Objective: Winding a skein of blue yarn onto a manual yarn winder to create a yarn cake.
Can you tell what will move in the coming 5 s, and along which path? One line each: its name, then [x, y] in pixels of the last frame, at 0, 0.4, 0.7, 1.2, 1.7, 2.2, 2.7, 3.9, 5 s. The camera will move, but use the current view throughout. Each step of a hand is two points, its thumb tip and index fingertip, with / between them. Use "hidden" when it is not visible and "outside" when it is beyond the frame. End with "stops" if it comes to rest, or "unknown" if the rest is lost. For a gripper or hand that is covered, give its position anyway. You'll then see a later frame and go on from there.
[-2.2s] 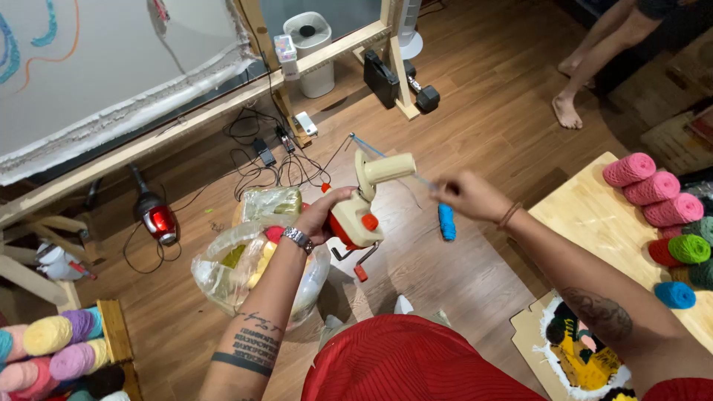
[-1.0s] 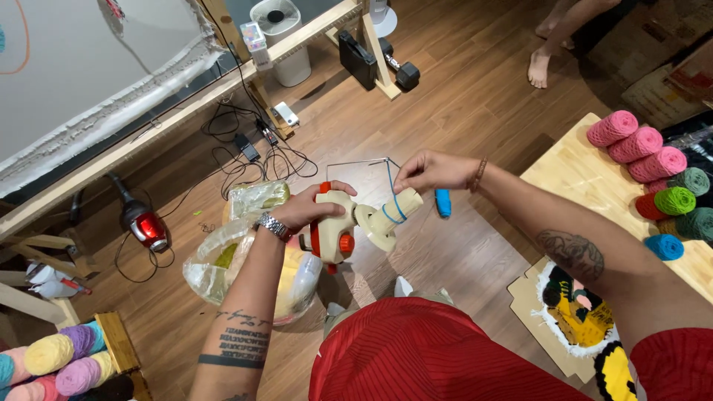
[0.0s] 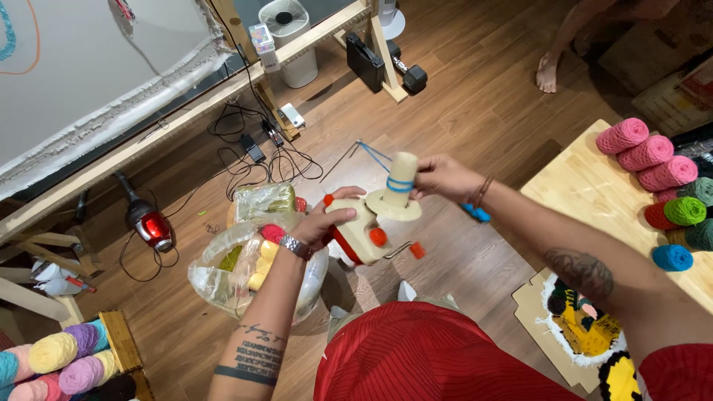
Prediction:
cream and red manual yarn winder: [370, 221] [384, 219] stops
left hand: [356, 217]/[365, 199] [364, 212]/[383, 192] [362, 210]/[377, 197] [360, 212]/[376, 198] [356, 203]/[374, 190] stops
right hand: [407, 185]/[403, 186] [413, 190]/[408, 191] [417, 191]/[416, 188] [419, 183]/[420, 179] [427, 175]/[423, 171] [411, 164]/[412, 163] [407, 166]/[409, 158] [404, 176]/[401, 159] [406, 175]/[403, 164]

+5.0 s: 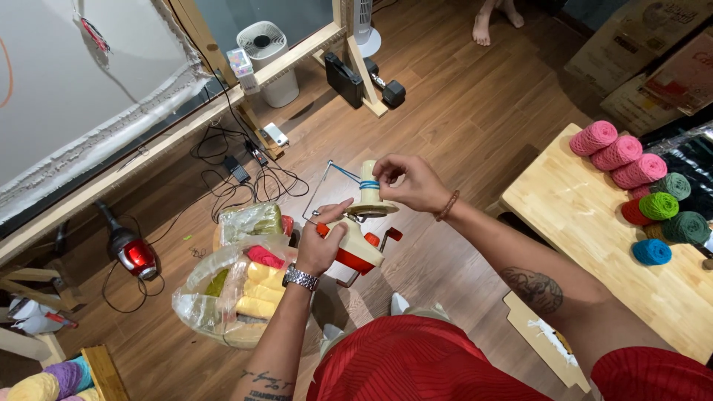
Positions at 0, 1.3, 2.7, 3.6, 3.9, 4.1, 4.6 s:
right hand: [380, 186]/[377, 176] [382, 184]/[378, 174] [388, 173]/[385, 168] [390, 179]/[388, 171] [394, 175]/[393, 166] [395, 180]/[392, 172] [396, 180]/[393, 172]

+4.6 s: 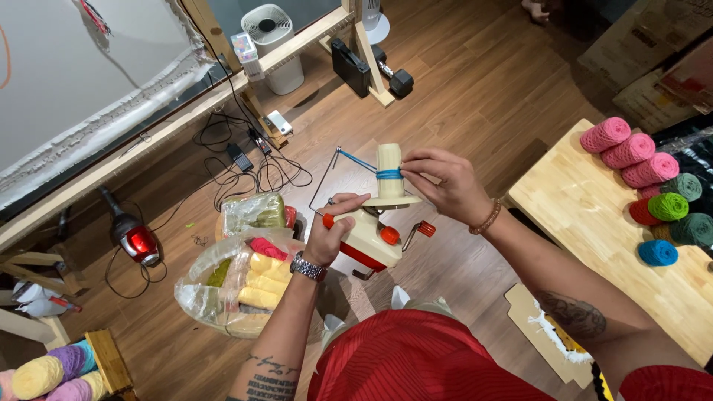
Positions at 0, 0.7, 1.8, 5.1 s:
cream and red manual yarn winder: [374, 223] [376, 221] [375, 221] [358, 205]
left hand: [349, 223]/[366, 198] [352, 220]/[369, 197] [349, 218]/[367, 194] [326, 203]/[348, 189]
right hand: [406, 176]/[403, 167] [407, 176]/[408, 169] [409, 176]/[405, 172] outside

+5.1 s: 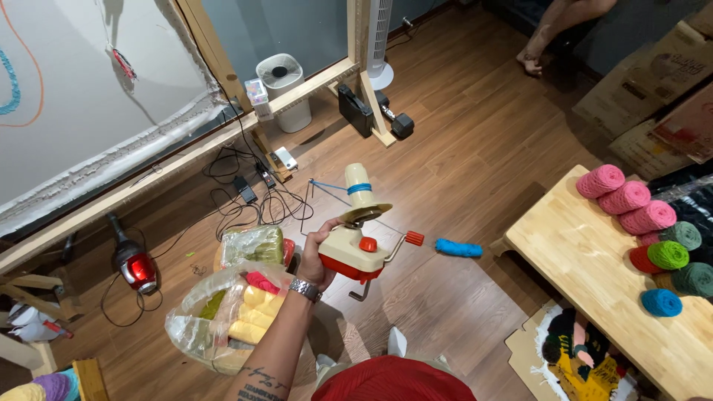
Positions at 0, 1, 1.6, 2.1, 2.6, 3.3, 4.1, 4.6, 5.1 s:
cream and red manual yarn winder: [354, 235] [362, 234] [368, 226] [337, 219] [288, 196] [292, 204] [294, 198] [292, 205] [303, 216]
blue yarn skein: [458, 248] [458, 248] [458, 248] [458, 248] [458, 248] [400, 256] [346, 251] [325, 228] [331, 264]
left hand: [324, 232]/[345, 219] [324, 218]/[346, 214] [341, 217]/[359, 208] [307, 213]/[331, 194] [262, 204]/[287, 185] [277, 215]/[288, 203] [282, 208]/[284, 194] [290, 212]/[292, 201] [297, 225]/[296, 213]
right hand: [688, 253]/[670, 260] [386, 196]/[379, 188] [389, 174]/[380, 175] [346, 250]/[338, 241] [352, 178]/[345, 181] [338, 238]/[334, 224] [349, 219]/[348, 220] [349, 220]/[347, 223] [352, 200]/[348, 197]

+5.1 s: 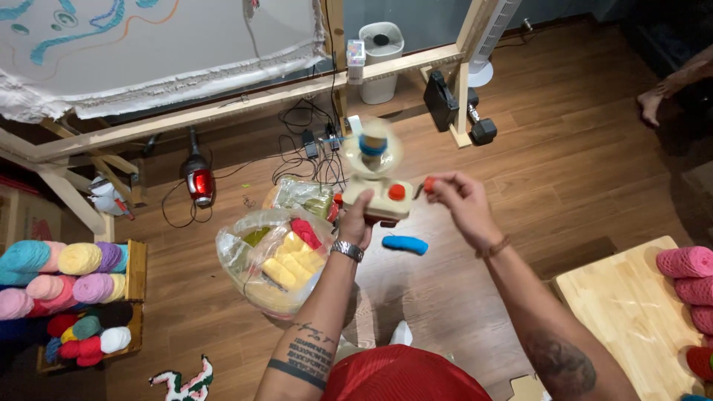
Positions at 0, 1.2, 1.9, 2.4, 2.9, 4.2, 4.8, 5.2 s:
cream and red manual yarn winder: [377, 184] [379, 171] [376, 170] [374, 187] [363, 175] [358, 168] [349, 170] [359, 174]
blue yarn skein: [404, 244] [417, 310] hidden hidden [363, 262] [426, 269] [393, 331] [391, 318]
left hand: [367, 191]/[368, 179] [370, 179]/[371, 167] [364, 179]/[364, 168] [367, 192]/[367, 182] [353, 183]/[356, 173] [348, 178]/[350, 167] [342, 178]/[344, 168] [349, 186]/[347, 175]
right hand: [432, 186]/[428, 181] [439, 179]/[435, 174] [433, 188]/[431, 183] [428, 175]/[425, 171] [411, 199]/[409, 198] [412, 185]/[409, 183] [404, 190]/[400, 187] [415, 185]/[411, 180]

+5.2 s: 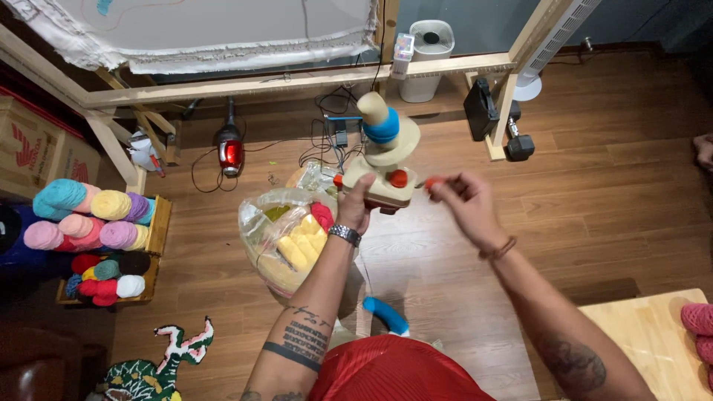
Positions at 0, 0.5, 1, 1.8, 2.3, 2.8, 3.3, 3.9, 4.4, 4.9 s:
cream and red manual yarn winder: [381, 167] [388, 174] [380, 166] [378, 164] [368, 154] [378, 166] [390, 177] [385, 163] [369, 153] [376, 161]
blue yarn skein: [387, 314] [343, 310] [349, 282] [364, 263] [384, 239] [397, 256] [391, 235] [384, 214] [432, 231] [461, 256]
left hand: [369, 177]/[369, 167] [373, 182]/[373, 170] [372, 173]/[376, 165] [370, 173]/[374, 161] [361, 164]/[365, 154] [371, 173]/[373, 164] [381, 182]/[381, 171] [371, 171]/[372, 158] [359, 163]/[363, 150] [359, 170]/[362, 158]
right hand: [435, 187]/[432, 182] [444, 170]/[443, 166] [425, 203]/[423, 199] [428, 190]/[424, 186] [422, 201]/[418, 194] [442, 166]/[438, 162] [445, 174]/[441, 170] [434, 176]/[430, 172] [423, 195]/[418, 189] [429, 185]/[425, 178]

